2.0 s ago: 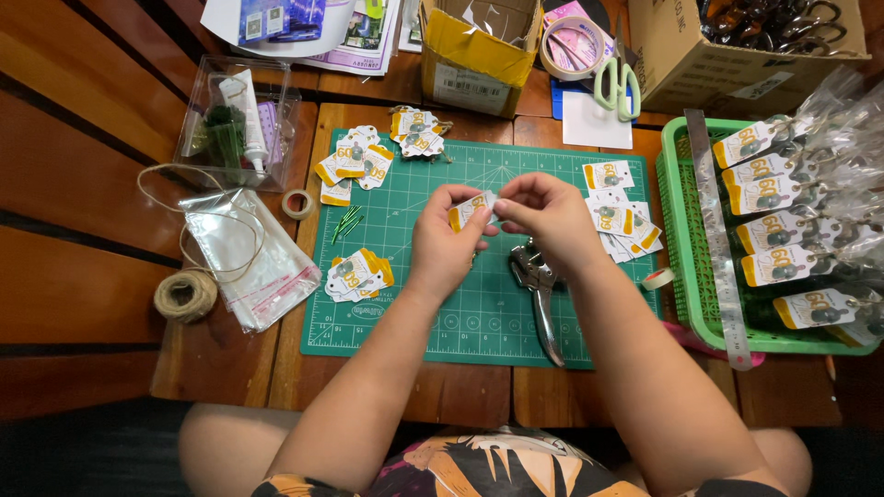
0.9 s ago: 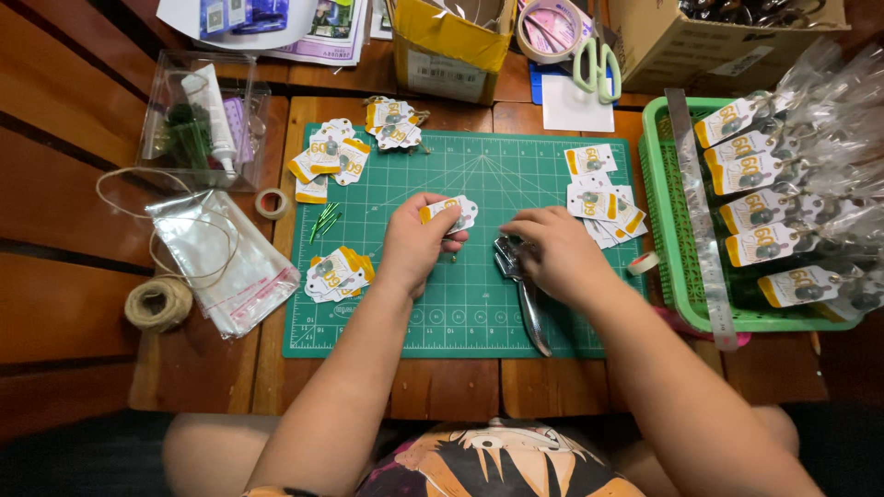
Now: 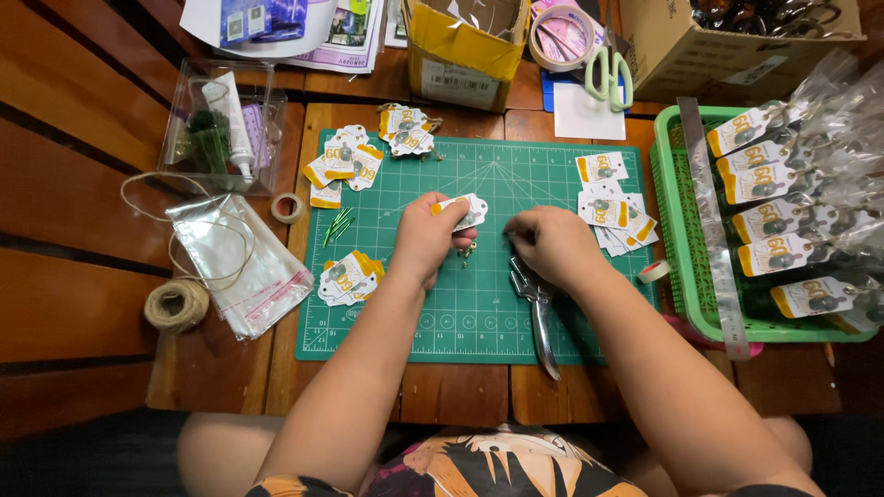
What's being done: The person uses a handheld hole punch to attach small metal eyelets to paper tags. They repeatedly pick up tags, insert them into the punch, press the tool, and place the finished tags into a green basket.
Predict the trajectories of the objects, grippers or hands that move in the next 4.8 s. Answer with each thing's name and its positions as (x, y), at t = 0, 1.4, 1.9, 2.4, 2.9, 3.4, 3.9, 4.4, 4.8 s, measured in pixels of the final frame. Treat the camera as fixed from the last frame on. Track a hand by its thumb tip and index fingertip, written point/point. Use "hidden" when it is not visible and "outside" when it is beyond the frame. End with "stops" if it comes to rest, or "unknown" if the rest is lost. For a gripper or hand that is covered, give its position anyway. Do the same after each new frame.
metal eyelet punch pliers: (536, 304) (536, 304) (536, 304) (536, 304) (546, 294) (598, 277) (591, 291) (569, 265) (567, 259)
white and yellow paper tag: (460, 210) (468, 204) (477, 206) (468, 207) (462, 211) (454, 211) (467, 217) (494, 216) (492, 213)
small metal eyelet: (506, 231) (495, 203) (500, 206) (490, 207) (484, 211) (476, 211) (490, 217) (519, 216) (518, 214)
left hand: (467, 203)/(463, 211) (476, 198)/(472, 202) (485, 205)/(482, 203) (477, 199)/(471, 203) (470, 202)/(459, 210) (460, 201)/(448, 210) (474, 206)/(462, 216) (499, 209)/(494, 216) (497, 207)/(491, 214)
right hand: (513, 242)/(509, 236) (502, 203)/(498, 193) (500, 203)/(504, 195) (543, 278)/(563, 240) (546, 366)/(573, 270) (699, 319)/(581, 301) (694, 343)/(565, 307) (640, 341)/(559, 274) (631, 321)/(550, 263)

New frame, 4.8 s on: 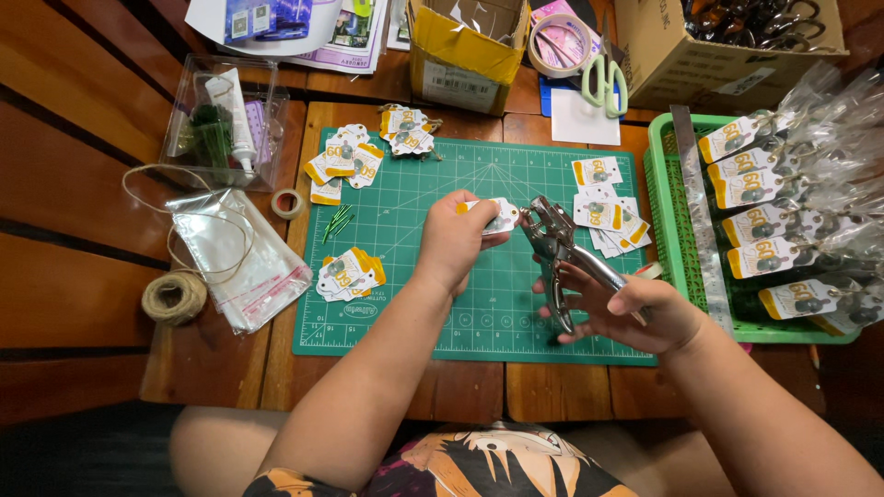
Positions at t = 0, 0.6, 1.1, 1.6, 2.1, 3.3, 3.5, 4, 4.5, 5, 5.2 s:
metal eyelet punch pliers: (562, 254) (552, 254) (551, 254) (543, 259) (530, 287) (525, 259) (528, 256) (520, 244) (517, 226) stops
left hand: (493, 208)/(488, 214) (499, 214)/(497, 218) (499, 215)/(498, 217) (493, 217)/(493, 220) (498, 190)/(483, 200) (569, 275)/(568, 287) (558, 270)/(567, 268) (513, 272)/(556, 259) (547, 257)/(559, 240) (552, 262)/(559, 249) (549, 261)/(551, 255)
right hand: (622, 319)/(545, 263) (605, 317)/(540, 268) (602, 318)/(538, 270) (590, 323)/(534, 282) (585, 350)/(502, 318) (560, 320)/(486, 296) (536, 325)/(490, 291) (530, 314)/(479, 276) (529, 293)/(487, 265) (530, 289)/(504, 267) (528, 292)/(504, 271)

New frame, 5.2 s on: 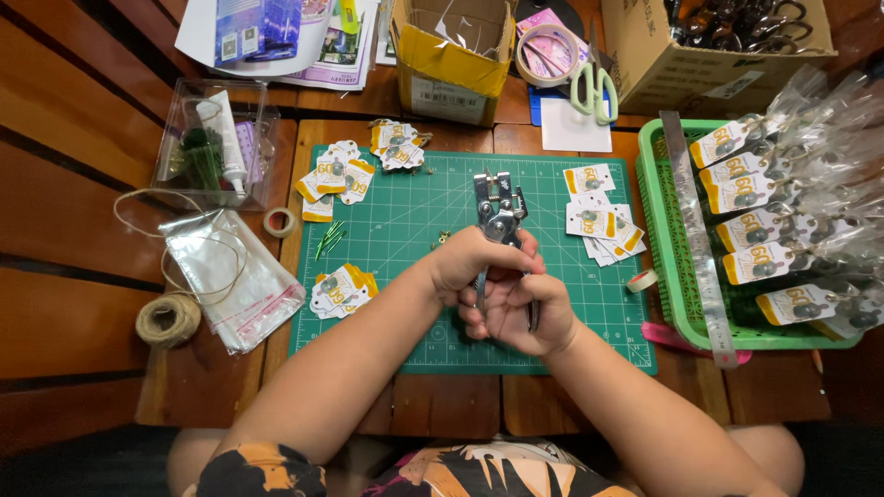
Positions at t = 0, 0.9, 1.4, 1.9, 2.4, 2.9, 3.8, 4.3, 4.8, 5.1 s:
metal eyelet punch pliers: (503, 235) (518, 236) (508, 242) (502, 254) (504, 263) (512, 270) (515, 277) (520, 251) (513, 246) (517, 236)
left hand: (534, 273)/(536, 266) (455, 176)/(528, 207) (481, 182)/(493, 175) (484, 196)/(487, 177) (475, 202)/(471, 162) (489, 228)/(482, 198) (482, 242)/(482, 212) (454, 209)/(468, 203) (466, 213)/(465, 226) (464, 202)/(462, 220)
right hand: (516, 302)/(492, 283) (535, 315)/(483, 278) (542, 320)/(468, 273) (539, 331)/(471, 265) (527, 281)/(513, 302) (531, 272)/(531, 303) (536, 275)/(511, 297) (516, 274)/(527, 272) (534, 256)/(528, 238) (529, 250)/(536, 240)

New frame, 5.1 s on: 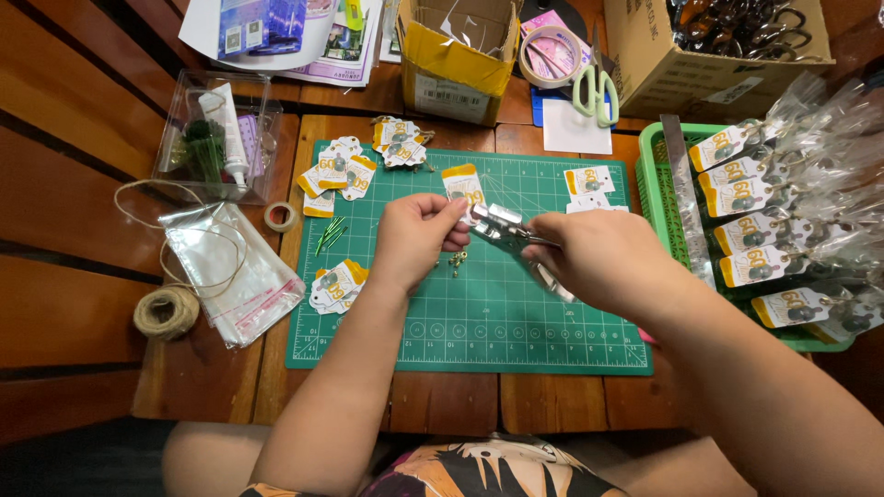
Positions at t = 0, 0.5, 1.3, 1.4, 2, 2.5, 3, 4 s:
metal eyelet punch pliers: (519, 236) (520, 225) (530, 287) stops
white and yellow paper tag: (464, 189) (468, 185) (426, 183) (411, 177) (317, 151) (333, 156) (346, 160) (340, 198)
small metal eyelet: hidden hidden (437, 207) (421, 204) hidden hidden hidden (367, 224)
left hand: (467, 202)/(464, 219) (469, 197)/(464, 213) (423, 191)/(420, 200) (410, 188)/(405, 196) (317, 160)/(317, 167) (328, 172)/(341, 174) (347, 185)/(361, 163) (363, 221)/(359, 220)
right hand: (531, 251)/(537, 241) (532, 237)/(545, 235) (558, 283)/(558, 297) (562, 286)/(558, 298) (559, 302)/(561, 283) stops

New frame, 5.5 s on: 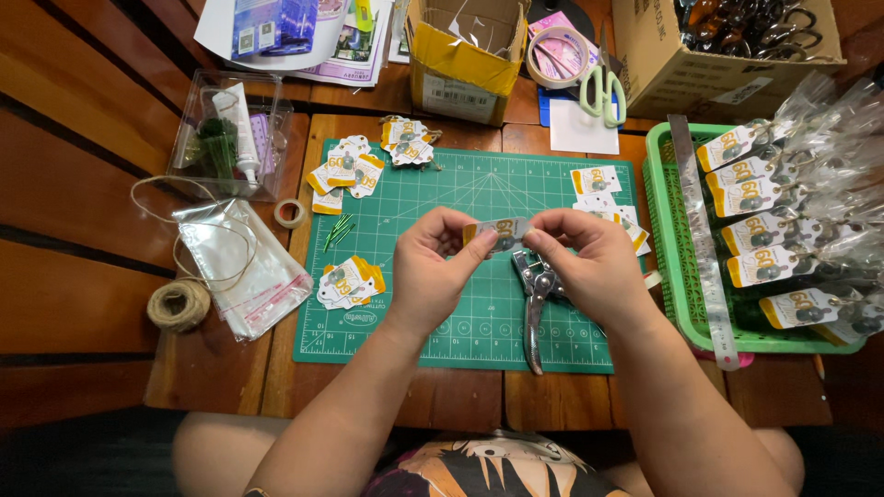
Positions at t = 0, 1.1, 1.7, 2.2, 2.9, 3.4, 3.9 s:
metal eyelet punch pliers: (540, 291) (540, 291) (537, 287) (546, 293) (580, 243) (597, 223) (592, 211)
white and yellow paper tag: (496, 235) (330, 171) stops
white and yellow paper tag: (348, 280) (348, 280) (346, 277) (349, 276) (471, 214) (531, 188) (515, 176)
left hand: (493, 232)/(482, 231) (346, 196)/(323, 179) (358, 289)/(340, 258) (353, 290)/(339, 267) (468, 201)/(479, 188) (535, 213)/(530, 161) (533, 204)/(514, 147)
right hand: (527, 234)/(522, 229) (564, 320)/(576, 281) (510, 348)/(553, 274) (542, 354)/(569, 270) (646, 299)/(544, 264) (665, 277)/(567, 245) (671, 251)/(561, 237)

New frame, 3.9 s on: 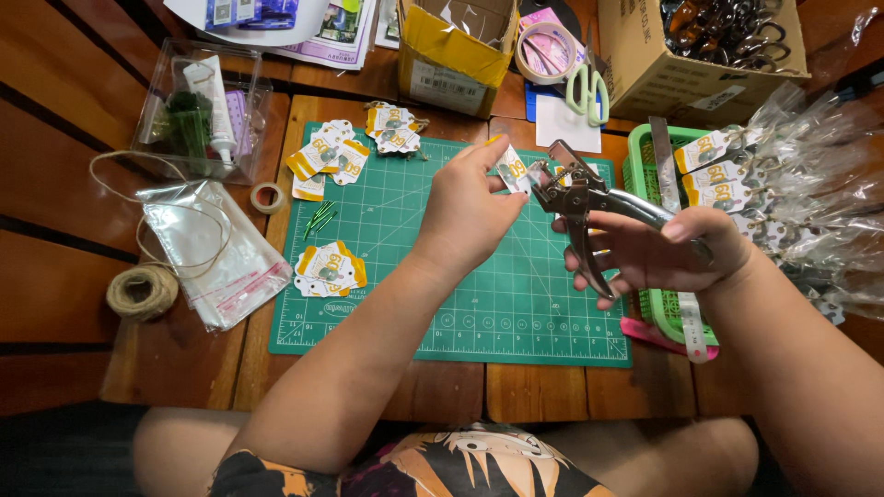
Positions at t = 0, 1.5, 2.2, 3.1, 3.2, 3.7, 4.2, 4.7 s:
metal eyelet punch pliers: (587, 204) (576, 197) (581, 199) (580, 197) (582, 198) (575, 204) (558, 206) (560, 212)
white and yellow paper tag: (510, 167) (507, 178) (509, 176) (509, 175) (509, 176) (506, 177) (492, 177) (492, 179)
left hand: (525, 197)/(507, 138) (520, 204)/(500, 155) (525, 199)/(501, 155) (525, 201)/(503, 154) (526, 201)/(503, 155) (518, 205)/(498, 154) (495, 211)/(486, 154) (497, 212)/(488, 153)
right hand: (666, 245)/(554, 230) (664, 222)/(556, 234) (669, 224)/(558, 231) (669, 227)/(561, 235) (669, 227)/(561, 235) (659, 236)/(556, 236) (644, 244)/(535, 245) (646, 235)/(530, 249)

